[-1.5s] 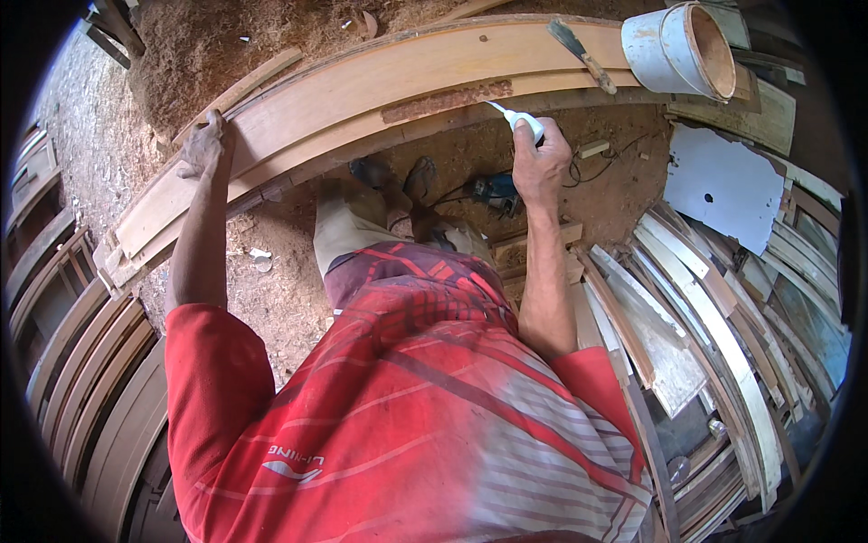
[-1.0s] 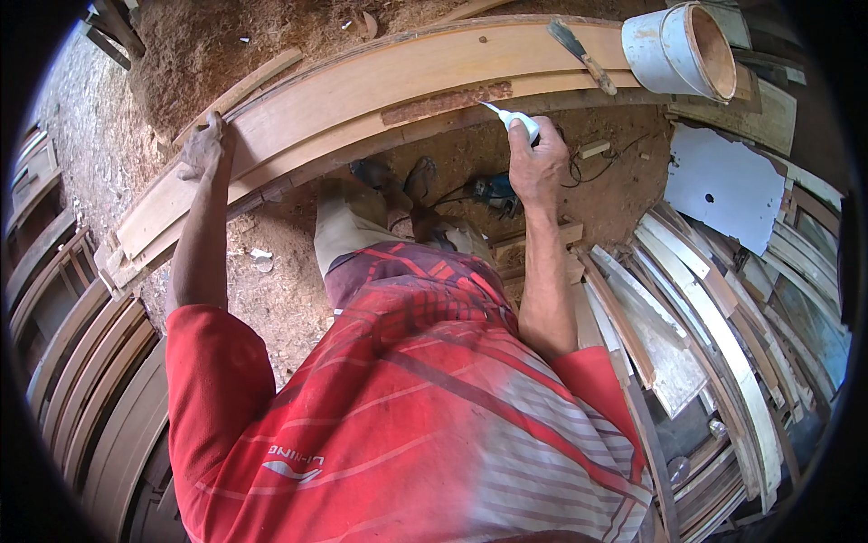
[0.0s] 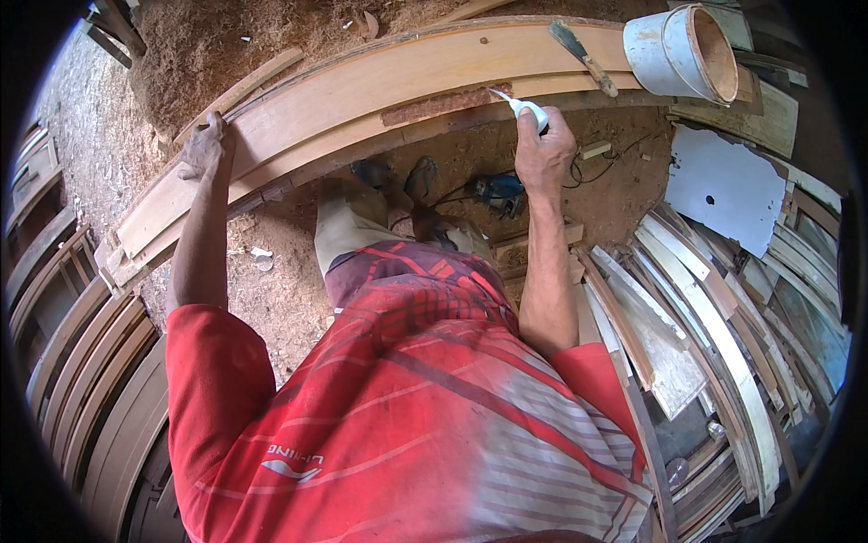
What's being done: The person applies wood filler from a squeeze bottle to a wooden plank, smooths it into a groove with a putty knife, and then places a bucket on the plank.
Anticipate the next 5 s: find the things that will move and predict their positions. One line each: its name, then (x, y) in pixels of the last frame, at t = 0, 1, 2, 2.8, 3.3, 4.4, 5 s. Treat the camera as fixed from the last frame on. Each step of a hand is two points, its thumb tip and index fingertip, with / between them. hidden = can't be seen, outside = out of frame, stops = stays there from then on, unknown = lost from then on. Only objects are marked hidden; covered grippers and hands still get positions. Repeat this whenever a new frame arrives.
small white squeeze bottle with nozzle: (530, 114) (532, 115) (525, 120) (525, 120) (507, 114) (545, 113) (553, 124)
right hand: (526, 109)/(526, 119) (528, 110)/(529, 119) (525, 116)/(520, 121) (519, 117)/(522, 121) (501, 111)/(504, 117) (543, 110)/(543, 117) (553, 121)/(546, 129)

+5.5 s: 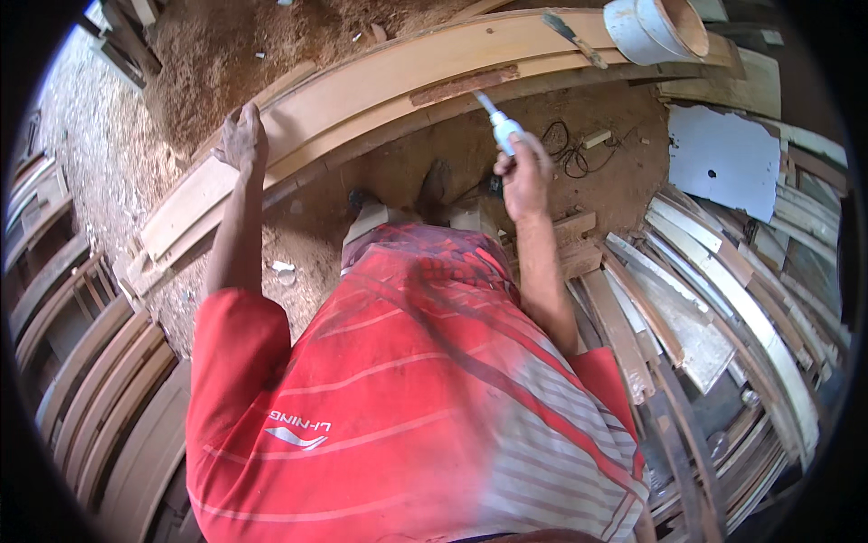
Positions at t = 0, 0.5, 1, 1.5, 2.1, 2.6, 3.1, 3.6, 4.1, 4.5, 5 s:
small white squeeze bottle with nozzle: (507, 133) (359, 182) (363, 197) (450, 194) (477, 177) (461, 153) (380, 152) (329, 188) (313, 190) (352, 174) (458, 130)
putty knife with wooden handle: (575, 41) (575, 41) (575, 41) (575, 41) (575, 41) (575, 41) (578, 36) (554, 84) (554, 45) (536, 25) (541, 32)
left hand: (254, 104)/(240, 107) (365, 203)/(372, 186) (359, 218)/(353, 182) (305, 185)/(262, 149) (299, 184)/(261, 156) (455, 168)/(442, 150) (386, 154)/(381, 144) (333, 186)/(328, 177) (317, 193)/(315, 186) (354, 178)/(352, 173) (447, 141)/(446, 136)
right hand: (513, 138)/(506, 135) (374, 194)/(374, 180) (360, 209)/(364, 194) (442, 198)/(446, 196) (470, 181)/(476, 174) (464, 158)/(466, 145) (578, 48)/(589, 37) (551, 98)/(555, 99) (549, 59)/(554, 58) (514, 55)/(530, 41) (459, 140)/(459, 126)

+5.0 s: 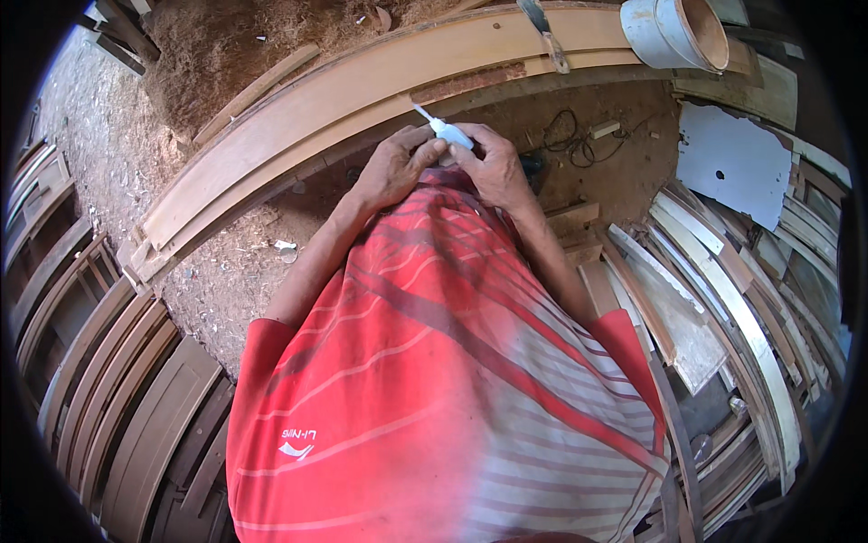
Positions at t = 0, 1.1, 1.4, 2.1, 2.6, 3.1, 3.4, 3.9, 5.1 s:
small white squeeze bottle with nozzle: (452, 134) (495, 113) (484, 112) (493, 108) (522, 109) (421, 143) (402, 142) (261, 139) (256, 136)
putty knife with wooden handle: (545, 34) (545, 34) (545, 34) (545, 34) (545, 34) (545, 34) (545, 34) (546, 32) (462, 120)
left hand: (440, 148)/(440, 140) (340, 204)/(335, 200) (335, 209)/(333, 207) (332, 215)/(333, 213) (331, 210)/(330, 209) (401, 156)/(413, 153) (407, 146)/(416, 138) (269, 137)/(267, 134) (264, 139)/(258, 126)
right hand: (452, 146)/(454, 130) (490, 114)/(497, 113) (483, 114)/(488, 115) (490, 110)/(496, 112) (516, 108)/(521, 108) (428, 145)/(425, 139) (488, 96)/(494, 80) (540, 41)/(547, 43) (467, 125)/(465, 135)

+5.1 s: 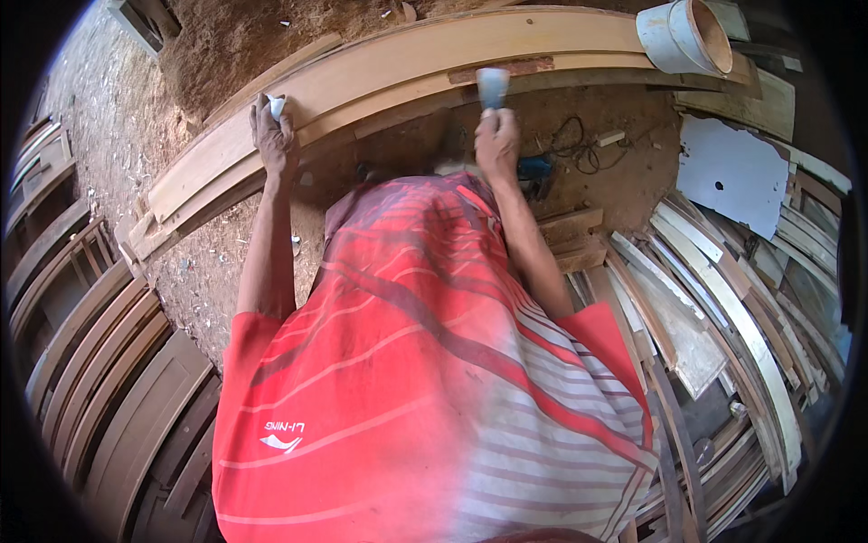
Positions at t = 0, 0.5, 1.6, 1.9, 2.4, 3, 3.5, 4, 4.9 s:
small white squeeze bottle with nozzle: (277, 107) (279, 107) (302, 109) (346, 117) (345, 83) (359, 78) (361, 81) (361, 81) (322, 157)
putty knife with wooden handle: (492, 100) (516, 98) (575, 65) (577, 72) (604, 39) (600, 37) (592, 36) (574, 39) (560, 46)
left hand: (285, 111)/(279, 98) (287, 112)/(281, 99) (303, 117)/(300, 104) (348, 123)/(336, 113) (350, 85)/(342, 82) (375, 82)/(339, 74) (374, 100)/(338, 89) (372, 109)/(340, 88) (331, 155)/(325, 151)
right hand: (491, 110)/(488, 121) (488, 107)/(487, 118) (556, 82)/(557, 81) (552, 88)/(547, 93) (580, 50)/(586, 44) (586, 62)/(594, 49) (593, 56)/(612, 49) (571, 65)/(579, 57) (559, 73)/(562, 63)

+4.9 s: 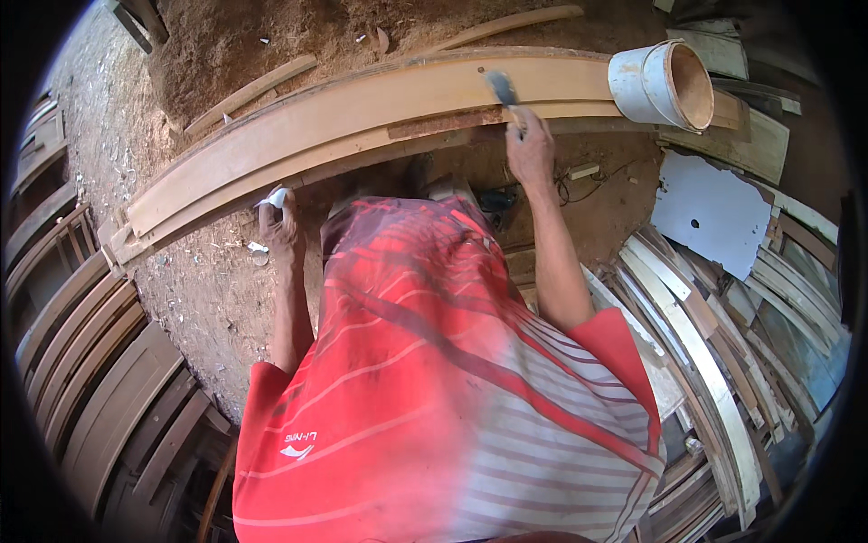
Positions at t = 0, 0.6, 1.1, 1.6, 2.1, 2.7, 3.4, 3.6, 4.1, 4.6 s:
small white squeeze bottle with nozzle: (278, 198) (293, 182) (297, 103) (283, 101) (280, 102) (278, 108) (280, 117) (280, 119) (280, 112) (279, 105)
putty knife with wooden handle: (509, 100) (518, 121) (550, 128) (542, 97) (509, 82) (519, 79) (528, 82) (482, 67) (517, 82) (452, 88)
left hand: (287, 195)/(283, 190) (304, 179)/(295, 174) (309, 98)/(297, 98) (295, 94)/(287, 106) (294, 95)/(284, 109) stops
right hand: (514, 120)/(521, 108) (525, 136)/(530, 120) (556, 141)/(556, 129) (551, 106)/(546, 96) (525, 93)/(518, 80) (531, 92)/(523, 80) (541, 96)/(533, 83) (509, 83)/(501, 70) (532, 95)/(524, 82) (478, 104)/(469, 66)

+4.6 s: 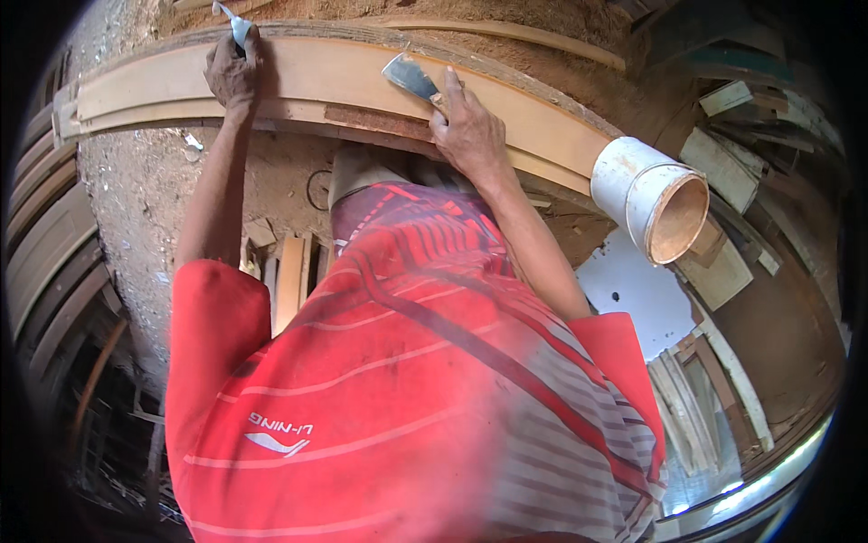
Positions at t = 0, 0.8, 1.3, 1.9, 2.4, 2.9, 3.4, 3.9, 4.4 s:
small white squeeze bottle with nozzle: (241, 31) (252, 34) (261, 37) (230, 29) (441, 59) (638, 95) (626, 119) (535, 91) (499, 91)
putty knife with wooden handle: (423, 87) (404, 108) (467, 103) (532, 221) (630, 205) (641, 205) (651, 226) (656, 227) (685, 243)
white plastic bucket: (650, 198) (650, 198) (650, 198) (650, 198) (650, 198) (650, 198) (641, 180) (587, 159) (561, 147)
left hand: (258, 30)/(243, 39) (261, 42)/(254, 44) (259, 51)/(257, 36) (249, 32)/(239, 18) (464, 72)/(448, 62) (650, 113)/(626, 95) (627, 141)/(625, 123) (557, 110)/(543, 98) (532, 111)/(496, 77)
right hand: (442, 116)/(455, 72) (392, 139)/(423, 110) (427, 122)/(458, 108) (522, 232)/(534, 228) (618, 211)/(625, 207) (630, 212)/(639, 207) (642, 225)/(647, 225) (649, 224)/(654, 224) (679, 238)/(679, 237)

